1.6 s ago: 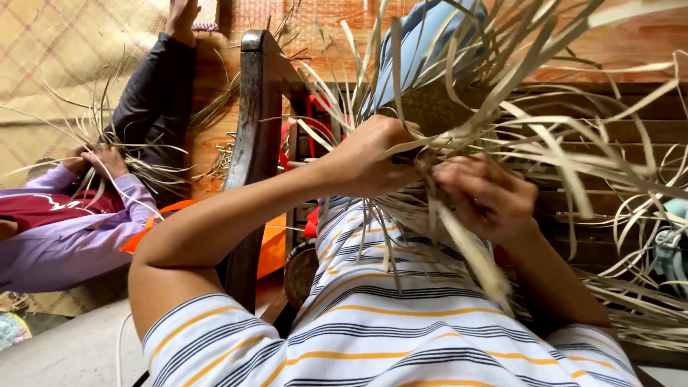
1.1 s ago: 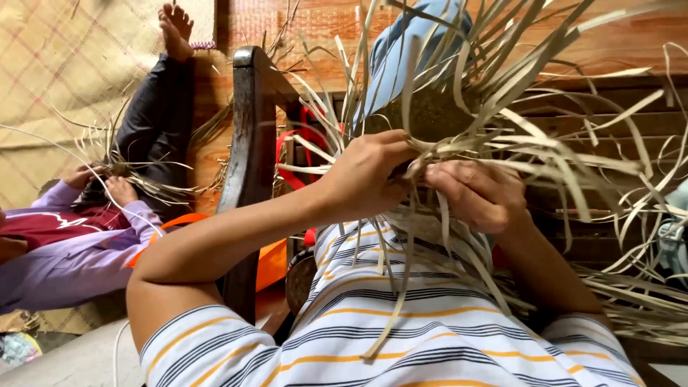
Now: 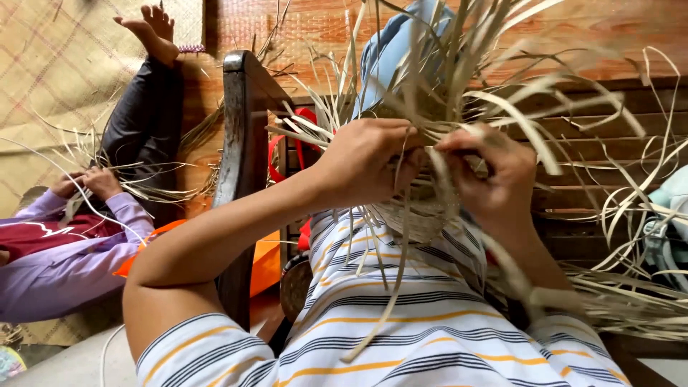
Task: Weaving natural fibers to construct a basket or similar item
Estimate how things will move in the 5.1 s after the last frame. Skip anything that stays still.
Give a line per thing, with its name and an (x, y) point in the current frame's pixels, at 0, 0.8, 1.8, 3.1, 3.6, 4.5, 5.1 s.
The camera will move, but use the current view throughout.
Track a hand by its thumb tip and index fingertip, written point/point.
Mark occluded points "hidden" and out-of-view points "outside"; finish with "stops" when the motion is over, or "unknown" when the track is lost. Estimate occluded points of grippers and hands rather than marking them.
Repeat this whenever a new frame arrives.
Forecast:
left hand: (413, 159)/(407, 164) (420, 165)/(411, 166) (425, 172)/(433, 166) (414, 167)/(420, 147) (419, 176)/(421, 152) (437, 170)/(427, 155) (424, 158)/(425, 149)
right hand: (433, 154)/(438, 148) (443, 174)/(439, 166) (456, 152)/(462, 154) (447, 205)/(435, 187) (438, 173)/(457, 164) (433, 186)/(445, 161) (502, 182)/(490, 154)

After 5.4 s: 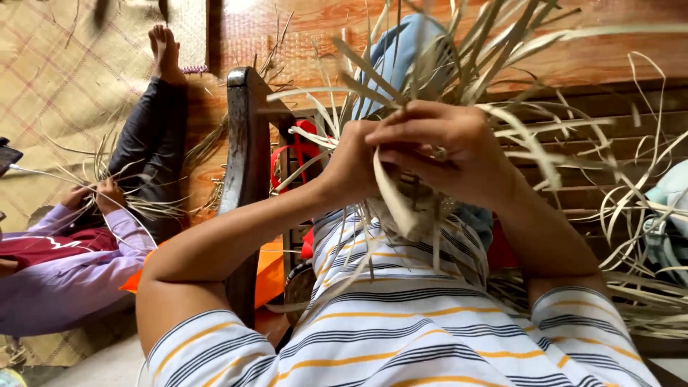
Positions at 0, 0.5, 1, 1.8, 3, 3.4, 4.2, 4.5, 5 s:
partly woven leaf-strip basket: (419, 170) (415, 169) (420, 173) (401, 172) (413, 172) (420, 172) (417, 167) stops
left hand: (400, 160)/(406, 154) (409, 160)/(401, 159) (406, 160)/(408, 152) (399, 174)/(407, 155) (395, 175)/(389, 171) (397, 163)/(392, 161) (407, 161)/(392, 169) (406, 174)/(412, 168) (404, 165)/(402, 161)
right hand: (382, 150)/(375, 141) (423, 163)/(426, 158) (418, 156)/(419, 147) (395, 192)/(410, 194) (414, 176)/(423, 171) (421, 199)/(417, 214) (441, 198)/(442, 188) (421, 160)/(425, 148) (411, 191)/(403, 186)

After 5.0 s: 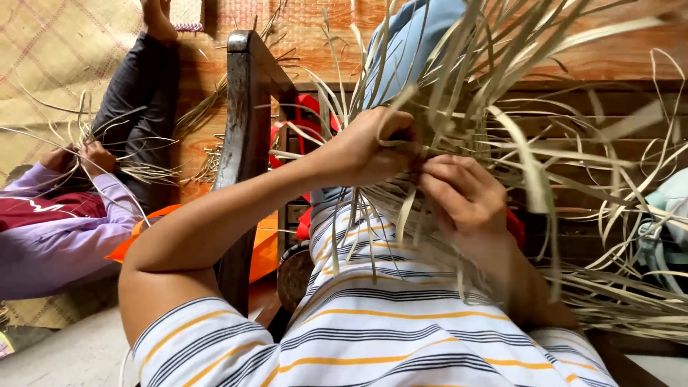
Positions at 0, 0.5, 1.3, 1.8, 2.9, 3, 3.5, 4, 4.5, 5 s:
partly woven leaf-strip basket: (428, 163) (431, 165) (433, 165) (441, 162) (436, 161) (436, 160) (431, 159) (437, 157) (446, 160) (446, 163)
left hand: (417, 156)/(414, 150) (425, 157)/(419, 156) (436, 174)/(423, 173) (426, 160)/(440, 151) (440, 160)/(440, 157) (439, 161)/(436, 156) (436, 163)/(433, 163) (441, 153)/(422, 160) (433, 166)/(420, 166) (444, 163)/(430, 163)
right hand: (424, 185)/(416, 179) (444, 167)/(440, 164) (456, 156)/(452, 156) (460, 152)/(458, 156) (445, 176)/(442, 175) (443, 179)/(438, 176) (457, 164)/(458, 161) (477, 146)/(481, 142) (481, 151)/(487, 158) (436, 192)/(443, 198)

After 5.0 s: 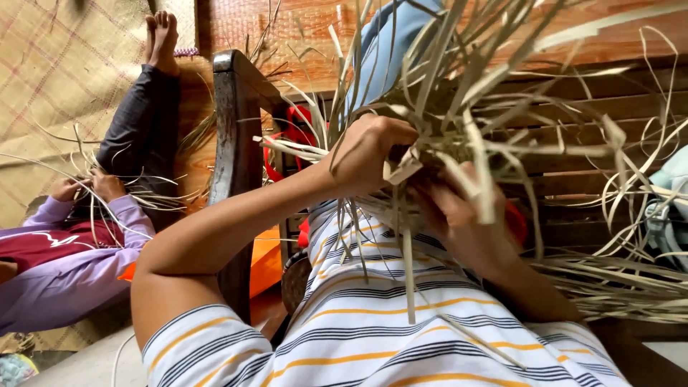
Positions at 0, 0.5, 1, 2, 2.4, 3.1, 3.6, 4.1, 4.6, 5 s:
partly woven leaf-strip basket: (421, 159) (418, 158) (416, 155) (404, 158) (395, 159) (399, 161) (404, 156) (395, 156) (399, 155) (405, 155)
left hand: (420, 158)/(406, 160) (429, 170)/(415, 165) (425, 163)/(411, 157) (392, 146)/(402, 141) (383, 149)/(393, 144) (385, 161)/(384, 160) (394, 159)/(388, 157) (387, 142)/(383, 147) (398, 153)/(391, 159) (397, 161)/(401, 163)
right hand: (415, 188)/(423, 193) (433, 170)/(435, 153) (430, 170)/(438, 159) (409, 167)/(414, 153) (394, 167)/(406, 165) (407, 158)/(416, 165) (435, 158)/(438, 161) (462, 173)/(463, 169) (415, 129)/(422, 127) (412, 145)/(421, 129)

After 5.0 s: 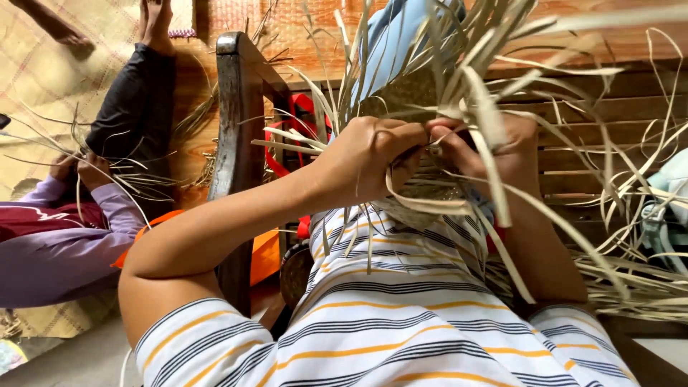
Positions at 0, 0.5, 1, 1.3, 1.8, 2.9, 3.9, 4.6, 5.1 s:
left hand: (414, 155)/(418, 157) (407, 145)/(403, 149) (415, 145)/(410, 157) (411, 153)/(407, 160) (425, 162)/(427, 158) (433, 160)/(431, 162) (426, 151)/(413, 157) (426, 152)/(416, 156) (431, 157)/(427, 162)
right hand: (428, 139)/(439, 123) (438, 135)/(431, 131) (430, 170)/(423, 164) (436, 163)/(430, 156) (436, 149)/(440, 139) (449, 153)/(458, 141) (438, 178)/(447, 171) (443, 177)/(448, 171) (451, 174)/(450, 167)

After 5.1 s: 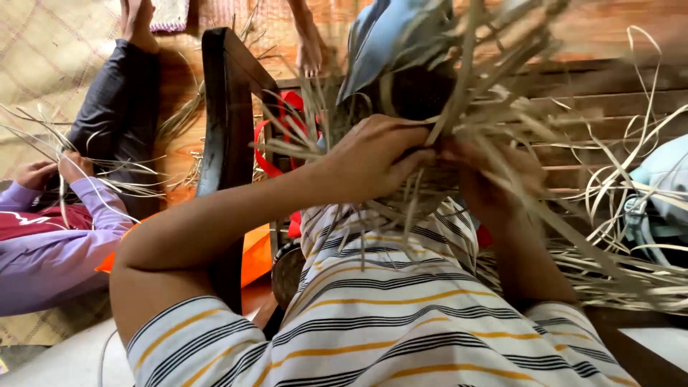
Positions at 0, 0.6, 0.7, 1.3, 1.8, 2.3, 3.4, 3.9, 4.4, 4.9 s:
partly woven leaf-strip basket: (419, 144) (421, 145) (422, 145) (420, 148) (411, 146) (413, 146) (407, 142) (397, 143) (394, 144) (390, 144)
left hand: (426, 151)/(423, 156) (421, 142)/(401, 155) (420, 144)/(401, 154) (427, 142)/(404, 151) (425, 146)/(413, 146) (408, 150)/(383, 153) (396, 147)/(390, 152) (387, 138)/(383, 150) (387, 136)/(387, 131) (394, 145)/(393, 132)
right hand: (446, 168)/(444, 161) (438, 151)/(451, 138) (437, 151)/(449, 143) (431, 167)/(428, 164) (442, 156)/(456, 159) (419, 165)/(426, 144) (409, 168)/(405, 156) (391, 161)/(406, 159) (401, 167)/(408, 159) (404, 145)/(411, 149)

